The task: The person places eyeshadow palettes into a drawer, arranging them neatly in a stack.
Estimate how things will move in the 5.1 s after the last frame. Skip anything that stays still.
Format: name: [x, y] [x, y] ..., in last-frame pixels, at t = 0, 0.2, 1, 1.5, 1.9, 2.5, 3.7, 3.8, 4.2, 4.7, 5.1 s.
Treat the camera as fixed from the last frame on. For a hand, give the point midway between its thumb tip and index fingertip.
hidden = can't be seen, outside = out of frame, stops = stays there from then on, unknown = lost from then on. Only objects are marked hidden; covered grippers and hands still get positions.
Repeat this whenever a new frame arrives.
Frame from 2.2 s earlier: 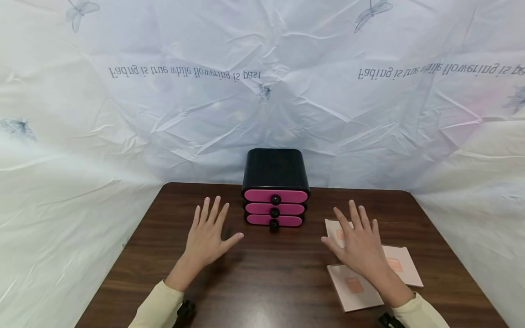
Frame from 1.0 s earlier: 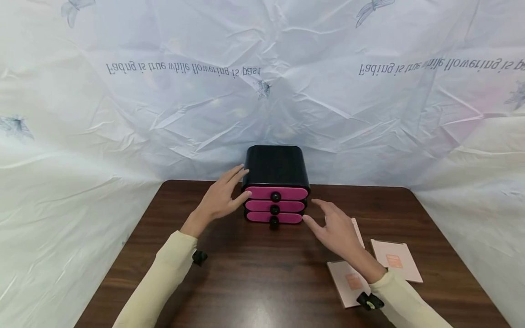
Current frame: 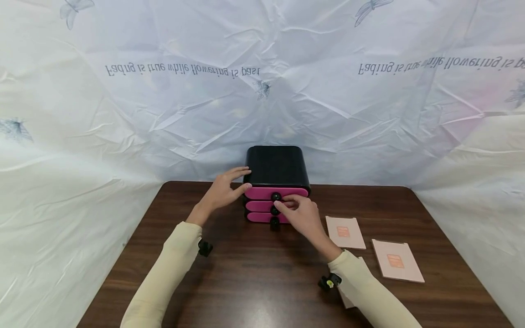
pink drawer with black knob: [276, 193] [276, 193] [276, 198] [276, 203] [278, 205] [278, 211] [277, 216] stops
right hand: [279, 202] [277, 201] [276, 207] [276, 220] [278, 227] [277, 241] [279, 258] [284, 262] [316, 266] [367, 258] [394, 253]

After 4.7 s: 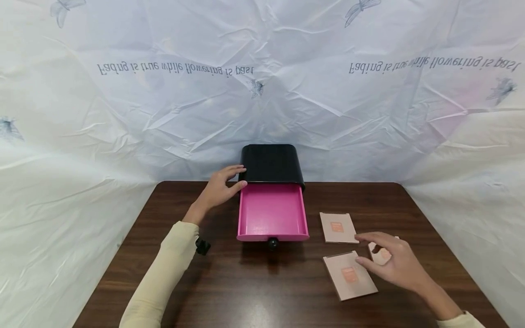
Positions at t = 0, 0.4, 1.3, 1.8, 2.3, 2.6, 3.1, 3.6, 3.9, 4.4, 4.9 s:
pale pink eyeshadow palette: [384, 253] [384, 253] [384, 253] [388, 253] [388, 253] [390, 252] [384, 237] [367, 222] [353, 217] [330, 212] [304, 207]
right hand: [360, 251] [386, 246] [401, 253] [399, 255] [401, 257] [403, 255] [399, 240] [381, 226] [367, 222] [344, 216] [317, 210]

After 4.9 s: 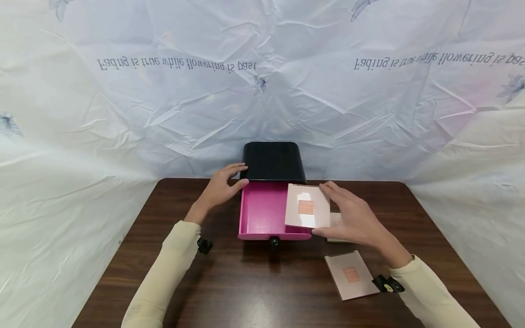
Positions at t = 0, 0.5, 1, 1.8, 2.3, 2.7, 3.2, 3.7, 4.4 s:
pale pink eyeshadow palette: [307, 207] [279, 203] [265, 207] [264, 212] [267, 218] stops
right hand: [320, 209] [290, 204] [276, 208] [273, 211] [277, 207] [305, 209] [350, 225] [362, 253] [364, 270]

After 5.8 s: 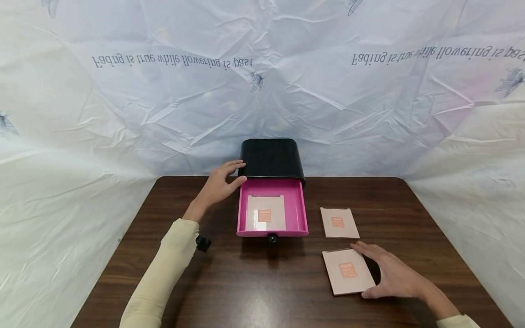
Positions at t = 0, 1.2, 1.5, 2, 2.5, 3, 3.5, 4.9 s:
pale pink eyeshadow palette: [348, 271] [351, 218] [338, 211] [314, 205] [289, 203] [272, 205] [267, 207] [265, 213]
right hand: [359, 270] [363, 220] [350, 213] [327, 207] [301, 205] [283, 205] [277, 207] [308, 195]

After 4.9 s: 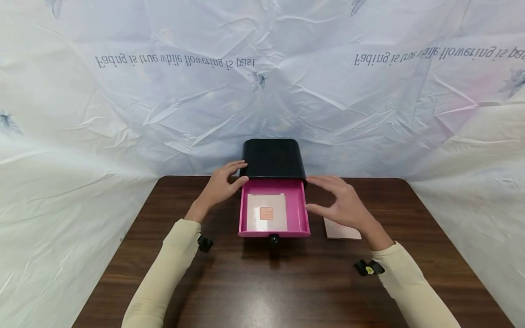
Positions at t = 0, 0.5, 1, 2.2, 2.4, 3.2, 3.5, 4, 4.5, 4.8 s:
pale pink eyeshadow palette: [341, 226] [341, 226] [341, 226] [340, 223] [340, 224] [344, 219] [344, 212] [342, 199] [330, 195] [314, 196]
right hand: [310, 196] [337, 198] [349, 206] [351, 226] [351, 226] [356, 219] [357, 211] [356, 202] [343, 198] [326, 198]

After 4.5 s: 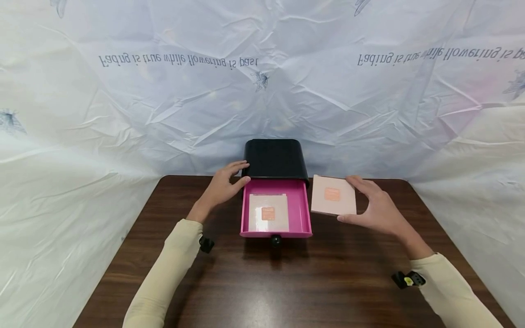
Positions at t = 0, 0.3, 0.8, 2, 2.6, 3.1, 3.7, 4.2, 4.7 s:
pale pink eyeshadow palette: [333, 195] [316, 196] [289, 199] [268, 207] [267, 212] stops
right hand: [345, 198] [328, 199] [300, 200] [277, 209] [287, 206] [292, 232] [286, 259] [278, 253] [276, 248]

